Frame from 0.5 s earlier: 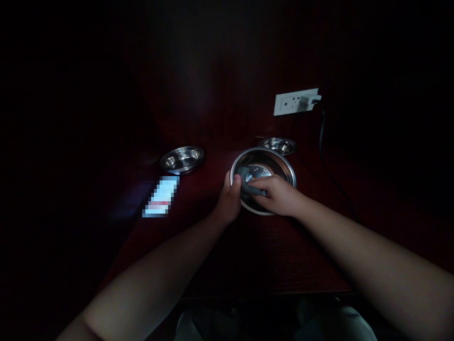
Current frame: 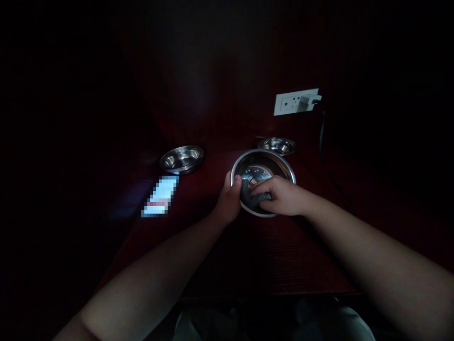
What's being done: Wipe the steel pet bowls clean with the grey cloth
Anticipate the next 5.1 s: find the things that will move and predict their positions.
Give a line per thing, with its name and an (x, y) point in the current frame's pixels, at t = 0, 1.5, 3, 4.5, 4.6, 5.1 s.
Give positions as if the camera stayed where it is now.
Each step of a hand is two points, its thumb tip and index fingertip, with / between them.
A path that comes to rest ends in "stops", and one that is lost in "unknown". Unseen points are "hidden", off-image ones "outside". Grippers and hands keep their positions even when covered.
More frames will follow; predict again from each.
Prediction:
deep steel bowl: (263, 182) (260, 179) (258, 180) (253, 176) (256, 177) (270, 183)
left hand: (238, 173)/(242, 170) (233, 172)/(239, 170) (232, 172)/(237, 168) (227, 169)/(233, 167) (228, 170)/(235, 168) (238, 174)/(249, 175)
right hand: (261, 203)/(252, 208) (256, 197)/(239, 189) (269, 203)/(253, 204) unknown

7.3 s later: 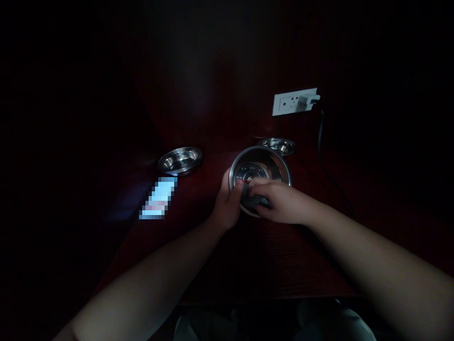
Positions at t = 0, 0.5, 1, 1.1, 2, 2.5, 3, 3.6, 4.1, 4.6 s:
deep steel bowl: (260, 181) (254, 179) (251, 178) (251, 179) (247, 175) (249, 175) stops
grey cloth: (255, 200) (252, 197) (256, 171) (254, 171) (245, 192) (243, 197) (249, 189) (250, 190) (247, 192) (250, 194)
left hand: (241, 178)/(240, 167) (237, 176)/(236, 165) (233, 174)/(234, 166) (233, 173)/(234, 166) (225, 170)/(227, 164) (228, 171)/(230, 165) (227, 170)/(230, 165) (228, 171)/(230, 164) (236, 174)/(231, 164) (241, 184)/(233, 167)
right hand: (257, 206)/(251, 206) (269, 202)/(261, 201) (269, 178)/(261, 176) (268, 178)/(261, 176) (251, 203)/(243, 197) (251, 210)/(232, 186) (267, 200)/(245, 195) (268, 202)/(248, 194) (261, 204)/(242, 195) (262, 203)/(245, 195)

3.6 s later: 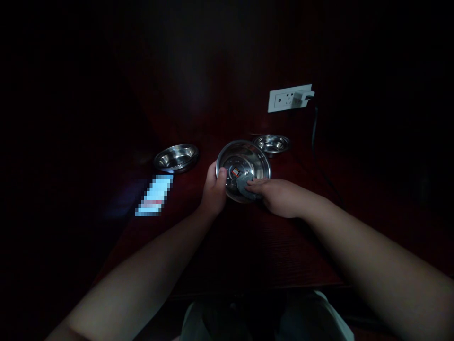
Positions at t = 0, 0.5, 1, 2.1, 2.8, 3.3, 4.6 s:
left hand: (223, 167)/(225, 161) (231, 170)/(226, 161) (236, 180)/(228, 164) (236, 179)/(234, 171) (237, 180)/(235, 172) (237, 179)/(234, 171) (238, 179)/(237, 174)
right hand: (263, 197)/(243, 190) (255, 199)/(237, 191) (257, 199)/(240, 191) (253, 199)/(239, 194) (256, 200)/(242, 197) (255, 201)/(242, 199) unknown

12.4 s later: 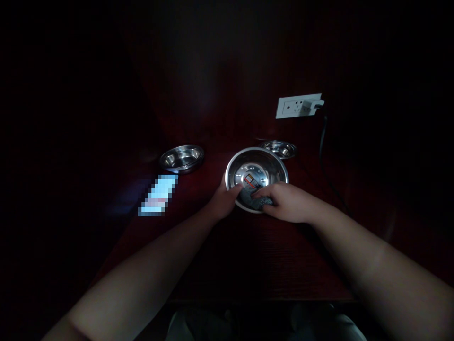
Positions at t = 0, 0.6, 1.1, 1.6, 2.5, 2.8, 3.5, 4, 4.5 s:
right hand: (264, 207)/(253, 205) (262, 207)/(251, 202) (262, 207)/(250, 201) (262, 207)/(250, 202) (265, 206)/(253, 203) (256, 219)/(250, 203) (259, 206)/(248, 201) (264, 206)/(246, 199) (268, 205)/(246, 201)

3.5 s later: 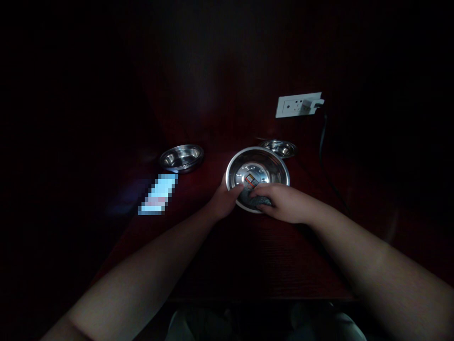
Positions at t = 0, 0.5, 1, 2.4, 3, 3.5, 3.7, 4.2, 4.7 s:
deep steel bowl: (258, 179) (258, 180) (258, 180) (259, 186) (253, 178) (256, 176) (263, 179) (273, 188) (269, 186)
grey cloth: (253, 199) (254, 199) (254, 199) (264, 169) (259, 183) (251, 196) (253, 194) (259, 179) (266, 164)
left hand: (244, 184)/(241, 171) (245, 185)/(243, 174) (245, 185)/(243, 173) (240, 174)/(243, 171) (236, 171)/(236, 167) (236, 172)/(237, 165) (239, 173)/(244, 170) (250, 182)/(252, 172) (248, 183)/(250, 172)
right hand: (258, 206)/(247, 201) (264, 206)/(246, 199) (268, 204)/(245, 200) (276, 179)/(257, 165) (272, 187)/(255, 181) (260, 202)/(242, 196) (260, 200)/(239, 188) (268, 185)/(249, 172) (279, 170)/(262, 160)

